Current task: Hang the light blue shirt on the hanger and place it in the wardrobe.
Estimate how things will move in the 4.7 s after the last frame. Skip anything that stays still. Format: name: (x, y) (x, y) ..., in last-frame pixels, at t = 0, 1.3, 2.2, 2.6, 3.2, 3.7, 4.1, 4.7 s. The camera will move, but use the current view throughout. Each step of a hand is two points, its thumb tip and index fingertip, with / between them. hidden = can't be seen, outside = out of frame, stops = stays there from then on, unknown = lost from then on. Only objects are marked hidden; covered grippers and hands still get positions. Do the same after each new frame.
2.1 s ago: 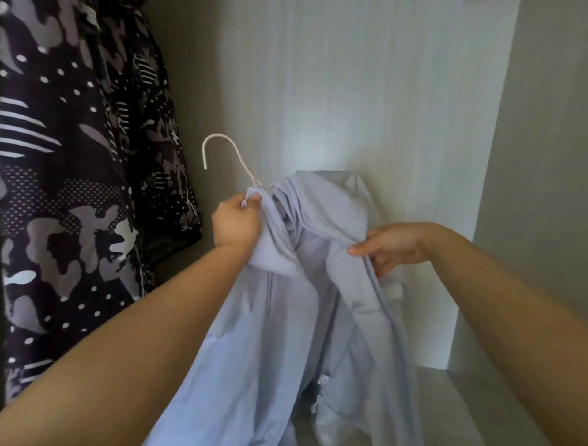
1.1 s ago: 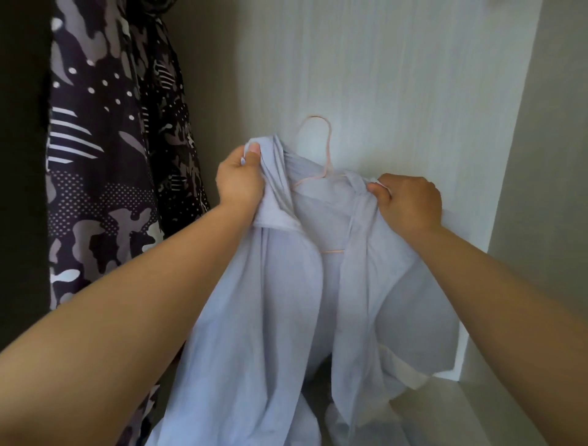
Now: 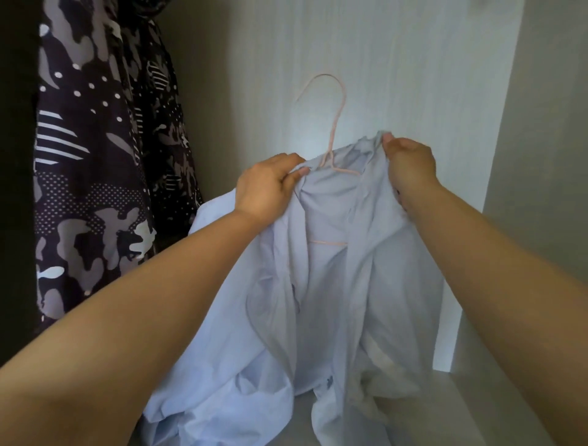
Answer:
light blue hooded shirt: (317, 294) (342, 267) (335, 287) (329, 285) (338, 252) (344, 230) (348, 194) (332, 96)
pink wire hanger: (329, 167) (332, 116) (314, 145) (311, 133) (352, 74) (314, 62) (280, 25) outside
left hand: (301, 162)/(299, 167) (252, 87)/(248, 106) (284, 149)/(263, 164) (279, 133)/(261, 159) (317, 183)/(308, 172) (356, 161)/(334, 143) (335, 99)/(329, 101) outside
right hand: (385, 132)/(378, 155) (406, 141)/(416, 166) (431, 131)/(416, 147) (370, 162)/(376, 168) (402, 125)/(412, 148) (366, 111)/(361, 119) (358, 40)/(357, 58) outside

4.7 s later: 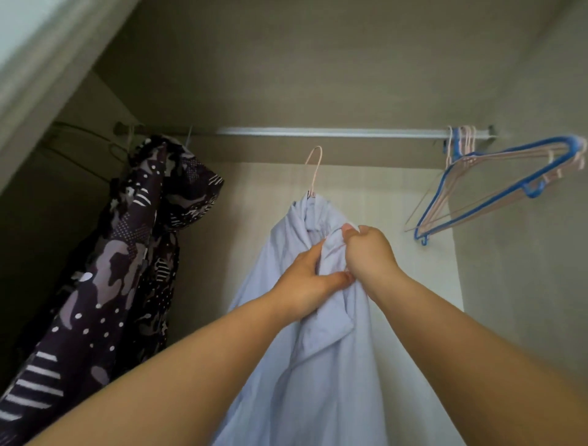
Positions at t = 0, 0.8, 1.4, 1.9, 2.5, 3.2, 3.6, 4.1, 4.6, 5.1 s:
light blue hooded shirt: (317, 336) (299, 290) (286, 284) (271, 281) (250, 285) (216, 245) (179, 240) (153, 246) (162, 300) (147, 358)
pink wire hanger: (311, 195) (296, 141) (284, 149) (281, 161) (285, 163) (259, 159) (219, 154) (197, 153) (210, 158) hidden
left hand: (353, 274)/(350, 238) (310, 195)/(313, 172) (292, 205)/(292, 175) (289, 212)/(286, 186) (221, 218)/(225, 200) (201, 173)/(207, 163) (160, 146)/(153, 146) (136, 150)/(137, 140) (184, 229)/(191, 192) (101, 401)/(114, 327)
right hand: (348, 223)/(341, 235) (325, 161)/(326, 175) (309, 160)/(310, 175) (294, 183)/(285, 188) (270, 186)/(272, 178) (221, 171)/(235, 160) (174, 173)/(183, 161) (147, 186)/(159, 174) (189, 234)/(203, 212) (143, 376)/(158, 342)

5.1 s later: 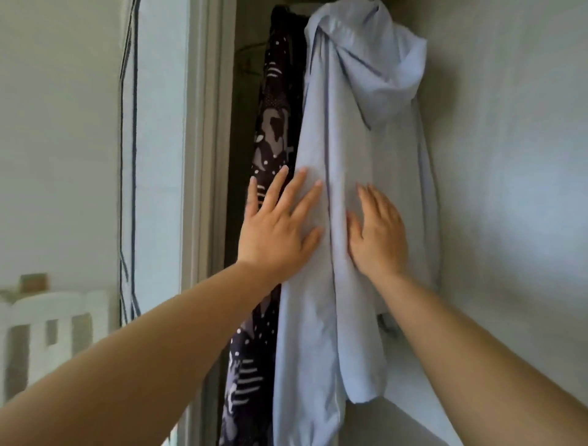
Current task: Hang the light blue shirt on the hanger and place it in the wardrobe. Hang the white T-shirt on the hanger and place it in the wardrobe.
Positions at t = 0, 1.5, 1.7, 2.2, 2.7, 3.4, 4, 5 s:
left hand: (324, 222)/(319, 176) outside outside unknown
right hand: (348, 212)/(356, 193) outside outside outside unknown

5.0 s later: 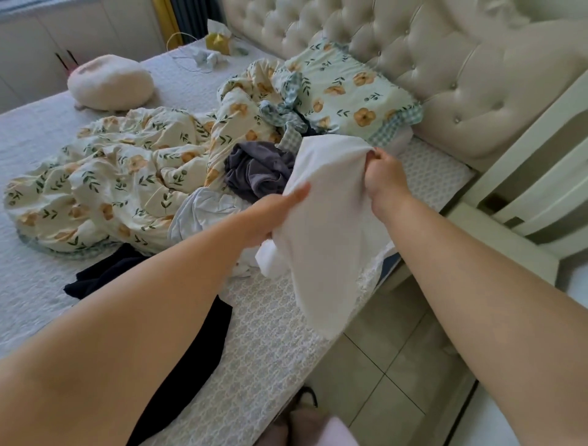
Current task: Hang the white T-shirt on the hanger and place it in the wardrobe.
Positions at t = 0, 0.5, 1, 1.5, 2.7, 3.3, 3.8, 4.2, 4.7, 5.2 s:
white printed T-shirt: (326, 230) (385, 245) (369, 237) (384, 265) (372, 244) (371, 227) (370, 245) (361, 244) (373, 253) (430, 312)
left hand: (308, 181)/(306, 211) (351, 208)/(360, 226) (322, 151)/(323, 157) (360, 178)/(363, 178) (375, 157)/(384, 171) (335, 134)/(341, 141) (351, 139)/(360, 147) (372, 127)/(372, 146) (350, 163)/(345, 181) (463, 162)/(482, 172)
right hand: (366, 153)/(350, 156) (429, 165)/(413, 164) (455, 187)/(440, 191) (402, 190)/(385, 162) (425, 157)/(403, 157) (454, 162)/(447, 148) (441, 142)/(423, 151) (401, 191)/(390, 200) (432, 157)/(423, 170) (572, 233)/(581, 261)

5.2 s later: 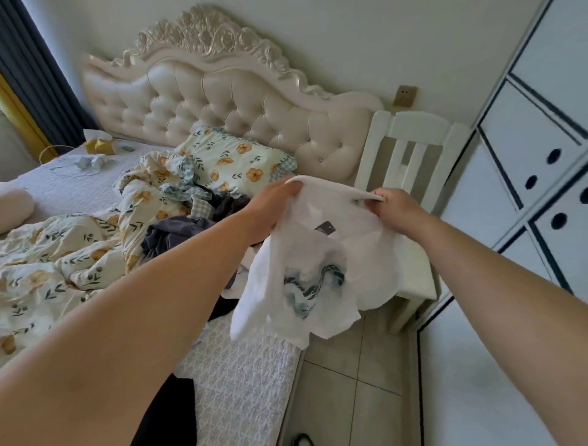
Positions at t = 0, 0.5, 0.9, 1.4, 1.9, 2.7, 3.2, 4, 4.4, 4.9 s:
white printed T-shirt: (314, 262) (399, 338) outside hidden hidden hidden hidden hidden hidden hidden
left hand: (299, 181)/(309, 184) (411, 193)/(414, 211) outside unknown
right hand: (366, 200)/(371, 211) (519, 298)/(504, 298) outside unknown

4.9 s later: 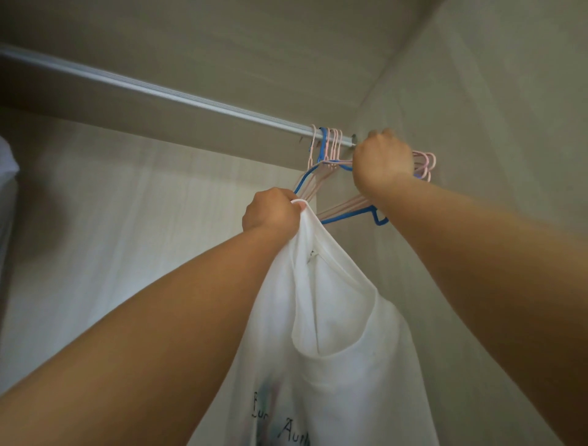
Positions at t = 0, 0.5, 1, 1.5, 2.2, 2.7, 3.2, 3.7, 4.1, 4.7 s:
white printed T-shirt: (326, 354) (297, 361) outside outside hidden hidden hidden hidden hidden hidden
pink wire hanger: (317, 167) (284, 161) (254, 203) (188, 373) outside outside outside outside outside outside
left hand: (298, 197)/(298, 200) (278, 207)/(278, 214) (217, 300)/(210, 313) (123, 424)/(142, 436) outside outside outside outside outside outside
right hand: (372, 153)/(368, 153) (345, 175)/(336, 172) (315, 247)/(312, 244) (267, 436)/(256, 431) outside outside outside outside outside outside

